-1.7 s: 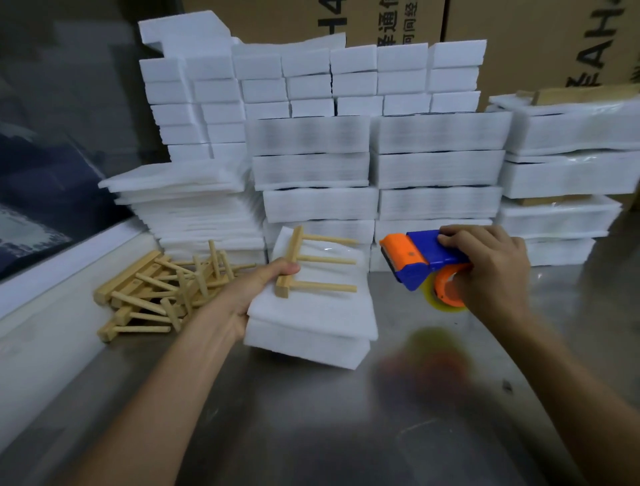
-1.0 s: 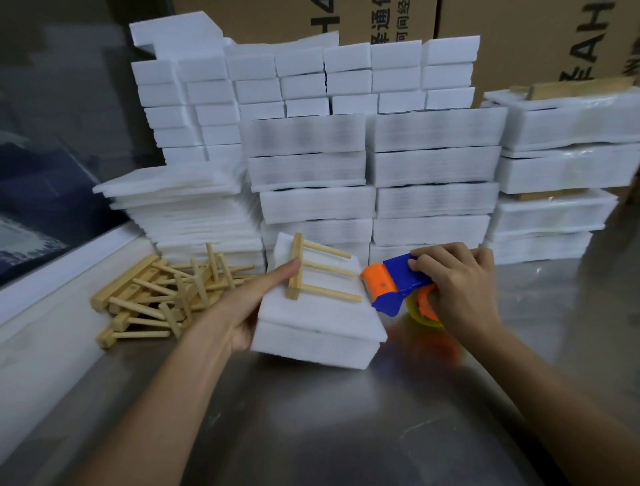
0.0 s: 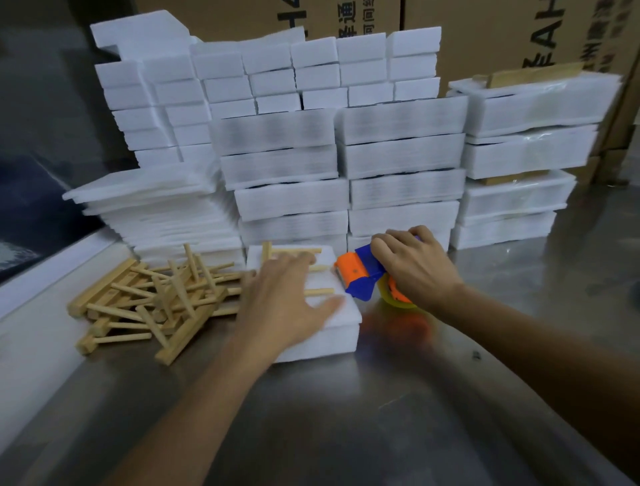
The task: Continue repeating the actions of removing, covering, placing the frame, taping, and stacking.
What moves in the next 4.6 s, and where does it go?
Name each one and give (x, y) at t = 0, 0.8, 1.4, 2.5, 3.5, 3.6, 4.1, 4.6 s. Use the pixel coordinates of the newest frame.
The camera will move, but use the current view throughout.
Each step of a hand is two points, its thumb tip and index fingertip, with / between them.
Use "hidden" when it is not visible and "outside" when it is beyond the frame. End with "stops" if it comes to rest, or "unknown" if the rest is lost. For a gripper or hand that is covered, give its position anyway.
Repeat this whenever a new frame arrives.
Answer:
blue and orange tape dispenser: (378, 271) (420, 268) (403, 277) (392, 281) (463, 282) (464, 283) (469, 283) (469, 283)
left hand: (342, 290)/(313, 254) (355, 327)/(334, 277) (358, 326)/(332, 260) (364, 328)/(333, 263) (360, 327)/(335, 265) (360, 327)/(335, 266) (363, 327)/(337, 261) (371, 336)/(329, 267)
right hand: (401, 258)/(386, 252) (448, 265)/(408, 233) (413, 259)/(382, 248) (391, 257)/(377, 256) (451, 265)/(457, 258) (449, 266)/(456, 258) (451, 262)/(450, 226) (320, 255)/(323, 260)

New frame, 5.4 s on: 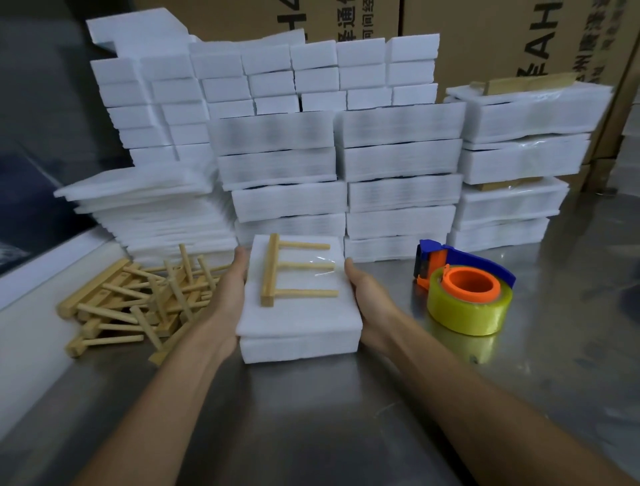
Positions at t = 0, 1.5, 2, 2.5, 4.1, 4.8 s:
white foam tray with cover sheet: (300, 301) hidden hidden (332, 283) (531, 42) (530, 43)
wooden three-peg frame: (290, 268) hidden hidden (311, 246) (522, 12) (522, 16)

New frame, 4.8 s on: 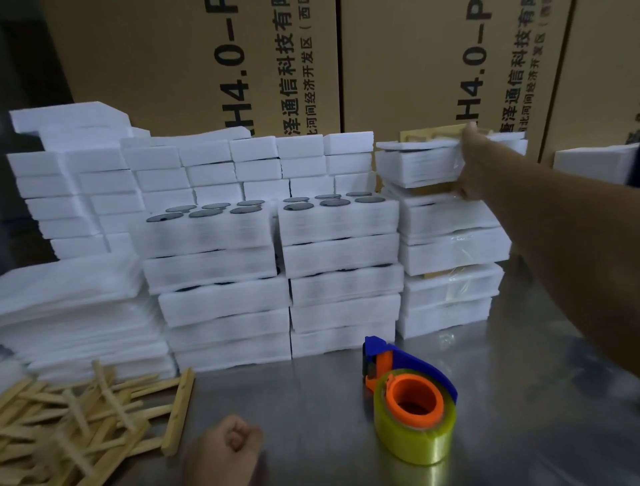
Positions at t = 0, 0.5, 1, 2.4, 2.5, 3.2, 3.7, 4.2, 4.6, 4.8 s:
foam tray with six glass cups: (203, 228) (203, 228) (204, 229) (232, 415) (243, 429) (255, 476) outside stops
left hand: (262, 429)/(251, 446) (250, 425)/(251, 438) (252, 424)/(244, 445) (159, 421)/(191, 398) (173, 430)/(200, 411) (200, 454)/(197, 459) (165, 324)/(170, 331) (121, 282)/(96, 283) (99, 280)/(78, 292) (69, 263)/(63, 279)

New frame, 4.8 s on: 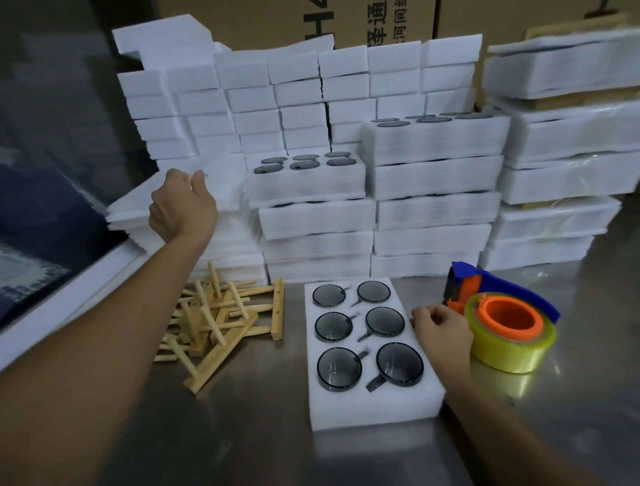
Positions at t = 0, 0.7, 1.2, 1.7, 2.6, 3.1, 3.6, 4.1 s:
thin white foam sheet: (178, 188) (351, 303) (359, 325) (365, 333) (358, 316) (362, 338) (363, 334) (358, 323)
left hand: (192, 170)/(187, 187) (318, 347)/(318, 330) (315, 357)/(305, 317) (316, 354)/(314, 325) (320, 330)/(319, 326) (320, 347)/(316, 320) (316, 344)/(316, 319) (311, 334)/(309, 313)
right hand: (421, 311)/(414, 319) (418, 311)/(411, 316) (400, 325)/(394, 296) (412, 338)/(400, 301) (379, 326)/(382, 292) (390, 346)/(386, 309) (385, 343)/(383, 306) (379, 333)/(377, 300)

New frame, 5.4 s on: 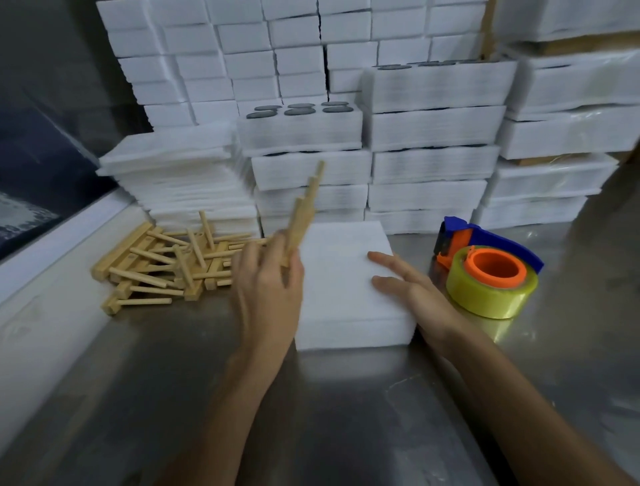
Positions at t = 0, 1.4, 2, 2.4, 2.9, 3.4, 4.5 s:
blue and orange tape dispenser: (489, 269) (489, 269) (489, 269) (489, 269) (485, 269) (474, 246) (405, 231)
wooden three-peg frame: (298, 222) (336, 259) stops
left hand: (291, 255)/(284, 240) (342, 281)/(333, 263) (334, 278)/(328, 260) (332, 278)/(330, 261) (323, 268)/(327, 263) (325, 270)/(328, 267) (336, 237)/(341, 235)
right hand: (370, 279)/(365, 252) (367, 273)/(370, 244) (365, 265)/(367, 241) (379, 247)/(377, 241) (482, 256)/(490, 237) (467, 245)/(486, 230) (424, 211)/(404, 182)

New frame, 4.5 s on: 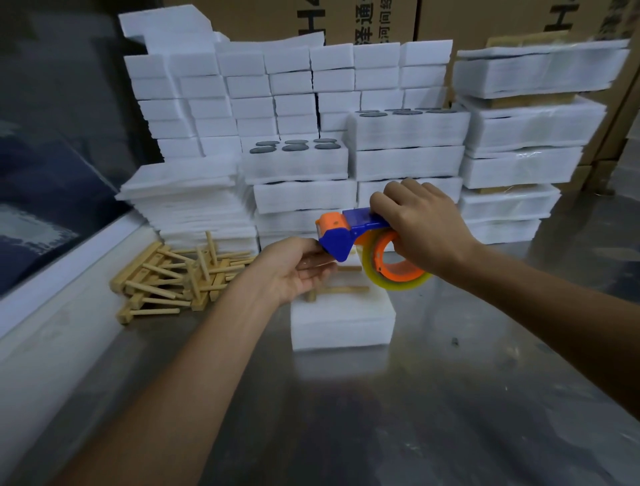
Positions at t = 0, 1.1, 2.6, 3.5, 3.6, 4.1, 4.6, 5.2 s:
blue and orange tape dispenser: (380, 246) (403, 247) (400, 265) (445, 260) (468, 263) (426, 265) stops
left hand: (327, 252)/(331, 250) (254, 262)/(260, 265) (276, 290)/(274, 295) (376, 296)/(343, 245) (377, 296)/(345, 246) stops
right hand: (397, 230)/(380, 208) (429, 232)/(408, 224) (418, 249)/(404, 248) (471, 261)/(431, 232) (493, 257)/(452, 232) (429, 254)/(407, 257) (422, 246)/(413, 253) (439, 246)/(421, 253)

